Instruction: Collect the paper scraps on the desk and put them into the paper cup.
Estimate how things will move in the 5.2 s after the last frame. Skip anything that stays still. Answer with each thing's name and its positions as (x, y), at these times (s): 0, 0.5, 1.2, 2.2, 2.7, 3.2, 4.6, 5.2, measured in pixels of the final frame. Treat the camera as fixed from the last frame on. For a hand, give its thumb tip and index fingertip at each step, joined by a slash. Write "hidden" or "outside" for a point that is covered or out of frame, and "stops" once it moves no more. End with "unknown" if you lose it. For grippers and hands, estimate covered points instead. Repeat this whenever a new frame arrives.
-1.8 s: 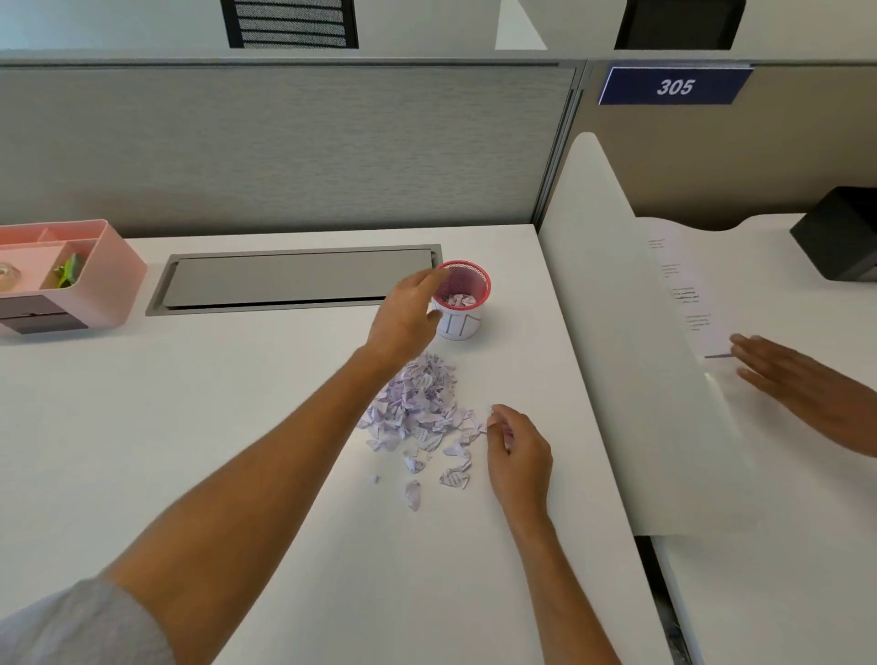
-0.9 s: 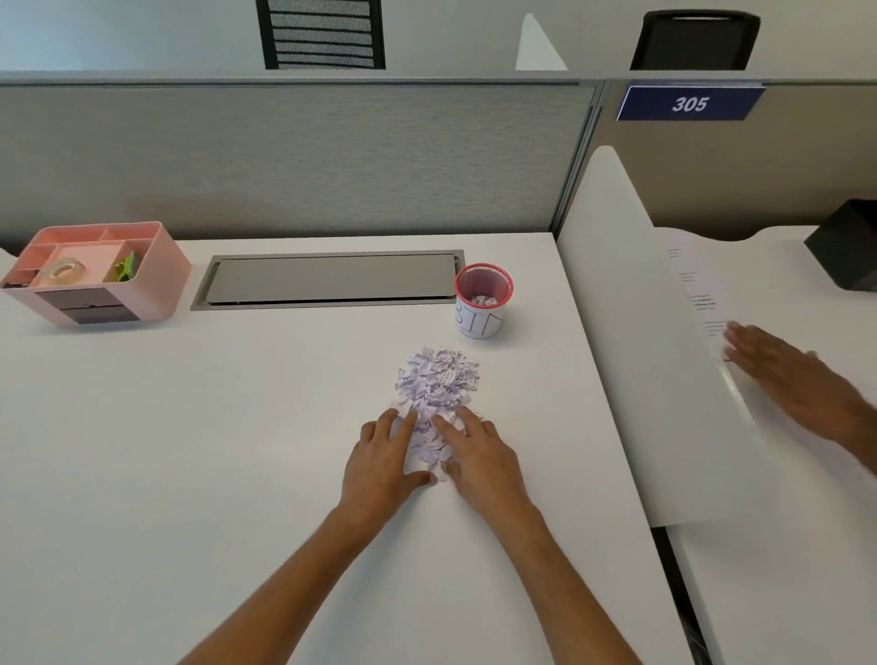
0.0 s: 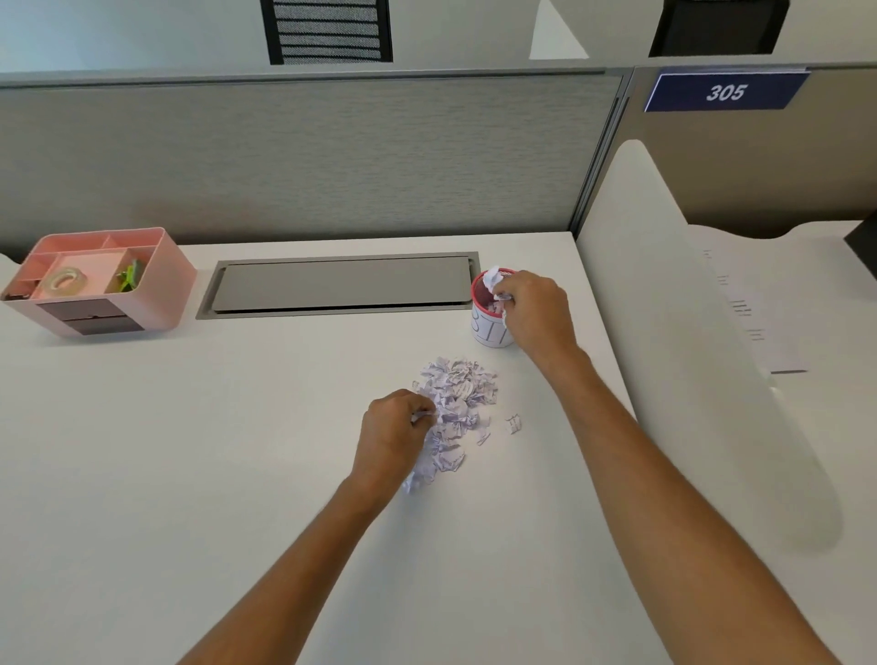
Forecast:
pile of white paper scraps: (451, 407) (449, 414) (449, 414) (446, 460) (429, 442) (424, 445) (425, 443) (434, 469)
left hand: (427, 414)/(431, 407) (454, 351)/(456, 346) (480, 315)/(478, 290) (437, 532)/(397, 456) (422, 482)/(410, 436) (394, 443)/(404, 426) (453, 356)/(433, 329) (443, 487)/(431, 438)
right hand: (507, 301)/(498, 288) (526, 305)/(506, 280) (490, 381)/(511, 353) (475, 566)/(519, 455) (447, 467)/(441, 421) (505, 382)/(497, 372) (464, 387)/(490, 353) (445, 466)/(440, 430)

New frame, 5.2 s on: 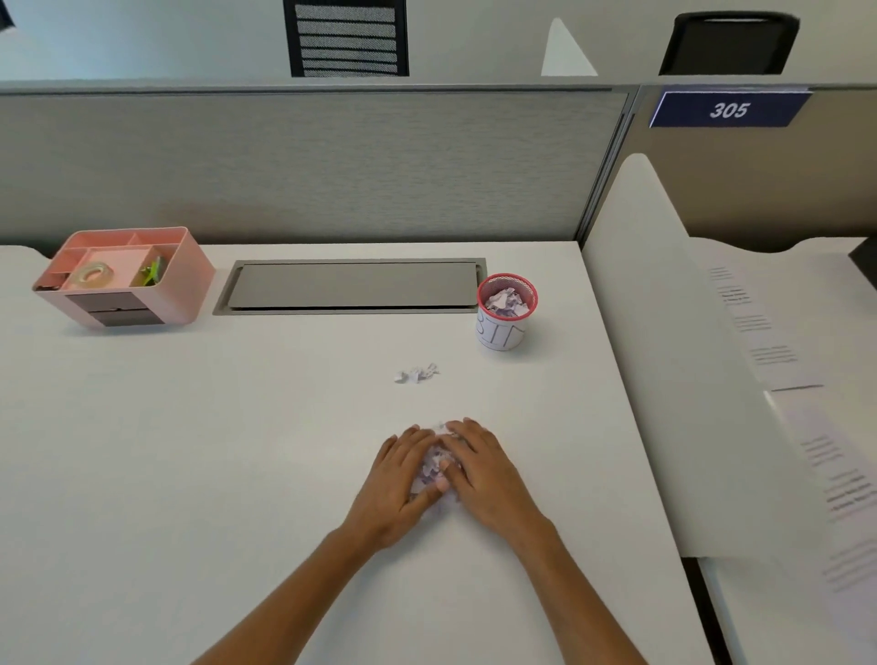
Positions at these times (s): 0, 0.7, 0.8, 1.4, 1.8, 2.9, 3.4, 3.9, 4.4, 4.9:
pile of white paper scraps: (436, 465) (437, 479) (442, 481) (447, 479) (453, 477) (442, 482) (430, 476) (441, 491) (434, 473) (433, 464)
left hand: (444, 480)/(434, 434) (422, 488)/(430, 469) (414, 484)/(424, 474) (414, 488)/(425, 481) (427, 479)/(438, 472) (481, 308)/(468, 281) (425, 418)/(427, 394) (417, 551)/(384, 450) (419, 483)/(425, 469) (419, 448)/(425, 432)
right hand: (446, 461)/(443, 427) (457, 480)/(444, 457) (478, 473)/(461, 456) (517, 311)/(508, 300) (522, 290)/(509, 273) (496, 438)/(504, 411) (416, 437)/(426, 391) (452, 552)/(485, 457) (457, 478)/(445, 465) (506, 337)/(504, 325)

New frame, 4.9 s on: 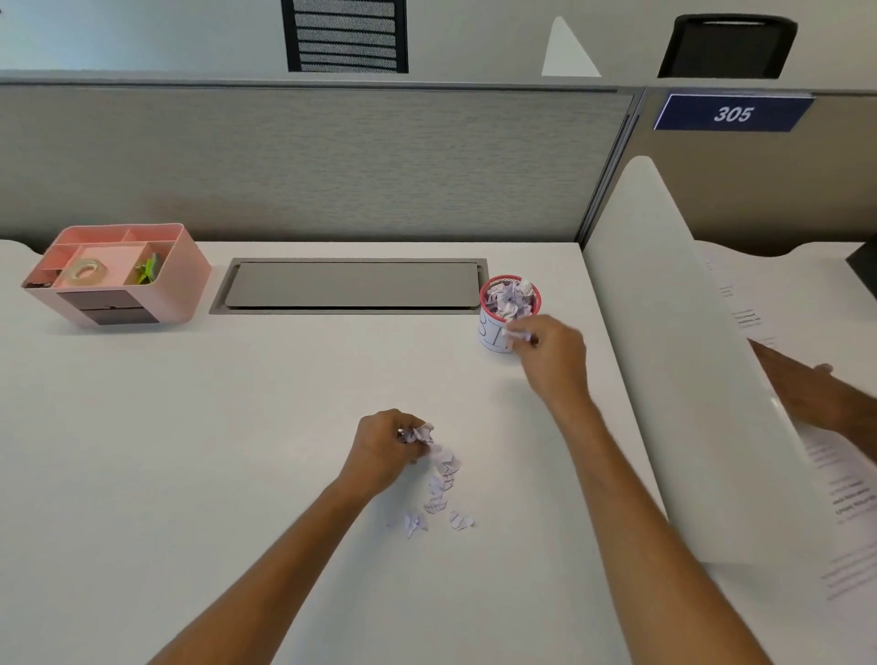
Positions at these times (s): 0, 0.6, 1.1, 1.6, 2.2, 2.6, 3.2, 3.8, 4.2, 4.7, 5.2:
pile of white paper scraps: (436, 469) (437, 492) (437, 492) (437, 492) (437, 492) (428, 506) (437, 508) (446, 510) (431, 494) (481, 378) (512, 294)
left hand: (421, 452)/(428, 436) (466, 366)/(468, 355) (506, 286)/(512, 268) (465, 362)/(452, 333) (387, 437)/(375, 401) (385, 437)/(376, 401) (383, 441)/(375, 410) (428, 544)/(403, 497) (425, 493)/(426, 503) (471, 372)/(471, 373) (493, 297)/(499, 287)
right hand: (511, 340)/(508, 328) (505, 307)/(497, 291) (551, 340)/(542, 306) (502, 423)/(508, 400) (498, 387)/(521, 354) (441, 469)/(448, 439) (394, 517)/(405, 463) (459, 533)/(456, 459) (448, 500)/(432, 490) (489, 376)/(478, 363) (526, 290)/(520, 279)

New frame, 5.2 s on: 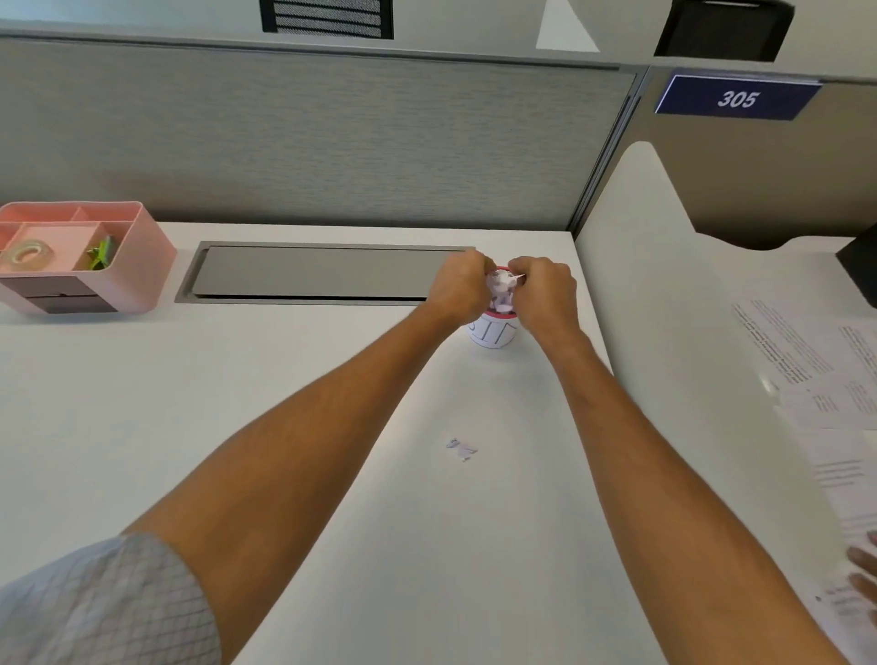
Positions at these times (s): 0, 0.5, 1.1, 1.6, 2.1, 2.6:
left hand: (483, 289)/(490, 279) (406, 408)/(410, 370) (380, 472)/(381, 437) (380, 472)/(382, 435) (379, 472)/(383, 436) (383, 395)/(372, 352)
right hand: (518, 283)/(512, 271) (509, 397)/(492, 380) (489, 498)/(468, 485) (499, 343)/(490, 344) (528, 285)/(511, 266) (499, 323)/(487, 313)

